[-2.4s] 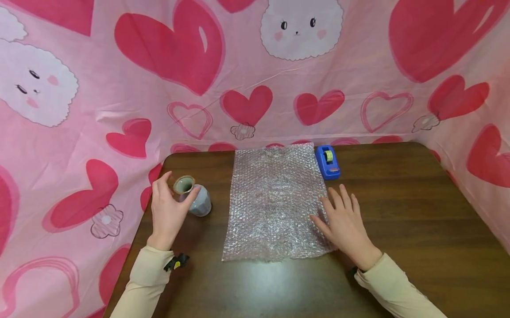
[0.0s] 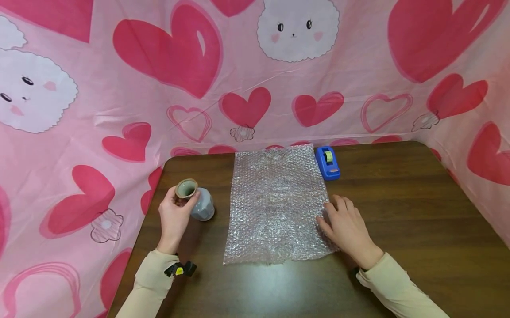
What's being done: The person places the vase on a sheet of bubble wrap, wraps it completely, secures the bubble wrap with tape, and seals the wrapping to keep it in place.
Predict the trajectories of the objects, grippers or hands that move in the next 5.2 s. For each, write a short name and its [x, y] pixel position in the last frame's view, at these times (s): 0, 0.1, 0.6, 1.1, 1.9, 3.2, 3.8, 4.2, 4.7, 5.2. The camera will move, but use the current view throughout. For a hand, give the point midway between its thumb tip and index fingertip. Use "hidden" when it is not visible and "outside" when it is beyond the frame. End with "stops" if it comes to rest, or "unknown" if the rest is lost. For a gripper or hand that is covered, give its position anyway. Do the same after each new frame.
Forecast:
pale blue ceramic vase: [198, 201] [198, 202] [204, 200] [213, 198] [233, 199] [257, 201] [272, 204] [281, 204] [287, 203] [293, 204]
left hand: [190, 191] [191, 191] [197, 189] [210, 186] [233, 188] [261, 192] [277, 194] [285, 195] [290, 192] [292, 193]

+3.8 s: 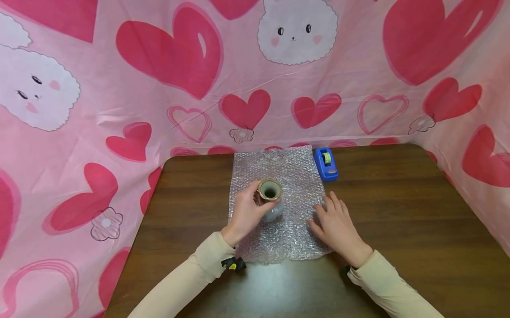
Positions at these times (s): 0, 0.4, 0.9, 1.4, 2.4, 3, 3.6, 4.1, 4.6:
pale blue ceramic vase: [271, 203] [279, 204] [285, 203] [291, 204] [290, 210] [288, 218] [284, 224] [281, 234] [280, 236]
left hand: [275, 194] [284, 195] [289, 192] [290, 192] [276, 193] [274, 218] [270, 228] [265, 237] [264, 242]
right hand: [314, 218] [309, 217] [299, 218] [296, 214] [298, 219] [299, 224] [298, 228] [296, 236] [296, 239]

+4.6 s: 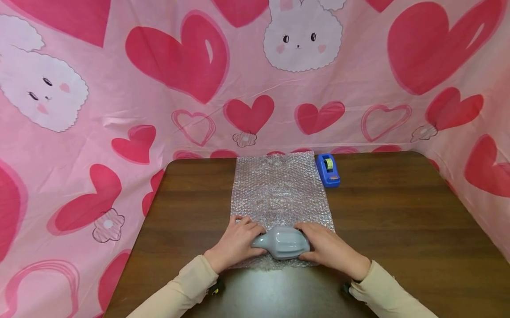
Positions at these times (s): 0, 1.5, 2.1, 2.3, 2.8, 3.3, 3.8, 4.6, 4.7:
left hand: [266, 246] [281, 245] [281, 246] [281, 245] [283, 244] [286, 248] [285, 237] [288, 240] [287, 240]
right hand: [298, 244] [291, 245] [290, 245] [288, 243] [288, 242] [292, 240] stops

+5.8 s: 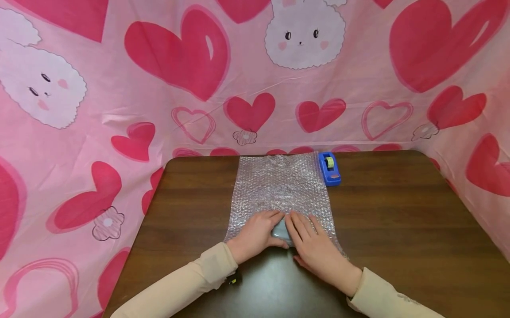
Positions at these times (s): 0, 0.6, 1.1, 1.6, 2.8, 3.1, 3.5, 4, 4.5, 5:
right hand: [289, 239] [287, 227] [288, 227] [289, 229] [288, 234] [286, 228] [288, 230] stops

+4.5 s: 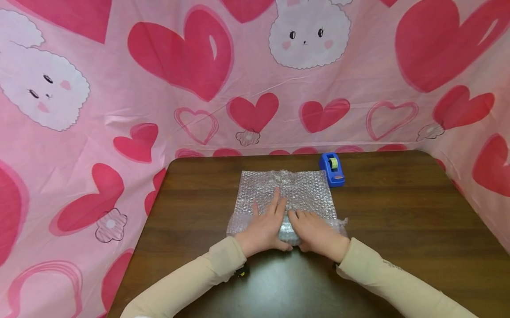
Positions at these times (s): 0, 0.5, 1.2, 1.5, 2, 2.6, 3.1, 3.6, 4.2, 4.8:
left hand: [289, 225] [289, 233] [291, 228] [290, 227] [289, 229] [289, 232] stops

